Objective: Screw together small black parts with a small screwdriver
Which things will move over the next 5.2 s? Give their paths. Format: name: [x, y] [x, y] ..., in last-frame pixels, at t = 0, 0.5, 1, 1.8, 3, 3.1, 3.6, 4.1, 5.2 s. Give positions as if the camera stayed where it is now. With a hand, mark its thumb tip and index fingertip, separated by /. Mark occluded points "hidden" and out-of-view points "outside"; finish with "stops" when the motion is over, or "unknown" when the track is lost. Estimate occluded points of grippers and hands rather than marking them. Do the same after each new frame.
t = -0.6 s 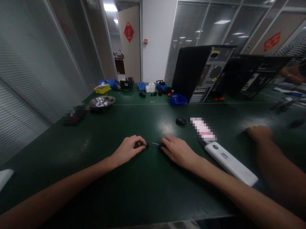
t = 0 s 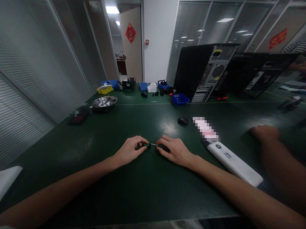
small black plastic part: [144, 146] [144, 147] [149, 150] [145, 149] [113, 120] [102, 118] [100, 116] hidden hidden
left hand: [146, 148]/[150, 144] [147, 150]/[151, 147] [147, 152]/[153, 150] [148, 151]/[156, 143] [115, 121]/[117, 118] [106, 119]/[107, 116] [101, 117]/[102, 115] [99, 118]/[102, 117] [102, 117]/[102, 117]
right hand: [159, 150]/[157, 146] [158, 150]/[156, 148] [155, 154]/[154, 151] [158, 149]/[157, 146] [163, 143]/[163, 143] stops

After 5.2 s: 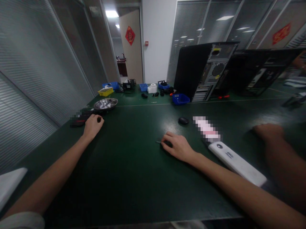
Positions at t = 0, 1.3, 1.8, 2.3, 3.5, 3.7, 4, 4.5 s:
small black plastic part: [99, 120] [151, 152] [151, 147] [150, 147] [148, 149] [148, 148] [149, 147] [144, 137]
left hand: [103, 119]/[103, 119] [154, 153]/[154, 152] [153, 151]/[154, 146] [152, 150]/[155, 148] [152, 149]/[160, 142] [152, 150]/[160, 143] [152, 150]/[156, 144] [143, 139]/[147, 136]

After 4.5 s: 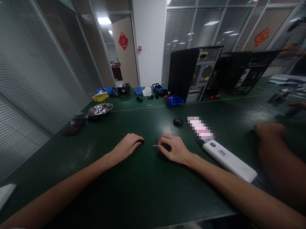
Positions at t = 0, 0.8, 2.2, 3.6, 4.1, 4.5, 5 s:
small black plastic part: [140, 141] [96, 124] hidden hidden hidden hidden hidden
small black plastic part: hidden hidden hidden [96, 124] [138, 141] [144, 148] [144, 150]
left hand: [138, 143]/[143, 140] [98, 125]/[99, 122] [98, 125]/[99, 124] [101, 125]/[100, 123] [140, 142]/[140, 141] [147, 152]/[150, 148] [148, 153]/[151, 150]

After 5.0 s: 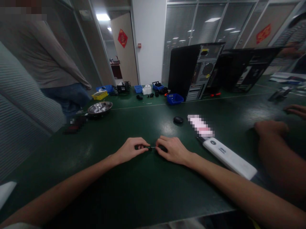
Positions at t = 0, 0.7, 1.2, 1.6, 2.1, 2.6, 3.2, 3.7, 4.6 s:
small black plastic part: [144, 148] [144, 150] [144, 150] [147, 148] [112, 124] [93, 123] hidden hidden hidden
small black plastic part: hidden hidden hidden hidden hidden hidden hidden [131, 133] [145, 149]
left hand: [148, 150]/[151, 147] [147, 152]/[153, 147] [147, 151]/[155, 143] [148, 150]/[155, 147] [114, 126]/[116, 122] [96, 123]/[96, 121] [94, 124]/[95, 123] [130, 135]/[134, 133] [149, 151]/[152, 148]

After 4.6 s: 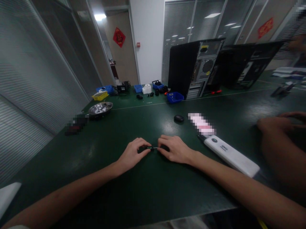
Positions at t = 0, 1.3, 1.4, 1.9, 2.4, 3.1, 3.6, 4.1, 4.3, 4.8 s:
small dark-handled screwdriver: [164, 148] [162, 150] [162, 148] [163, 146] [167, 138] [166, 141] stops
small black plastic part: [145, 148] [144, 152] [145, 151] [147, 150] [151, 150] [101, 121] [94, 121] hidden hidden hidden
left hand: [150, 150]/[152, 147] [150, 152]/[156, 149] [150, 152]/[156, 146] [151, 153]/[156, 146] [154, 153]/[158, 148] [105, 122]/[105, 120] [96, 122]/[96, 119] stops
right hand: [159, 149]/[160, 149] [157, 151]/[156, 150] [158, 149]/[157, 148] [160, 146]/[161, 146] [162, 138]/[163, 139] [161, 140]/[162, 141] stops

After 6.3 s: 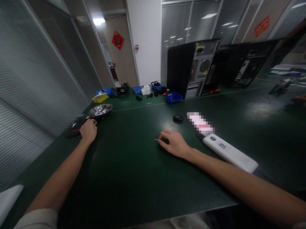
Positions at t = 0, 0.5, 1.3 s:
small black plastic part: hidden [99, 121] [155, 144]
left hand: [97, 124]/[97, 123] [100, 122]/[101, 121] [152, 147]/[155, 147]

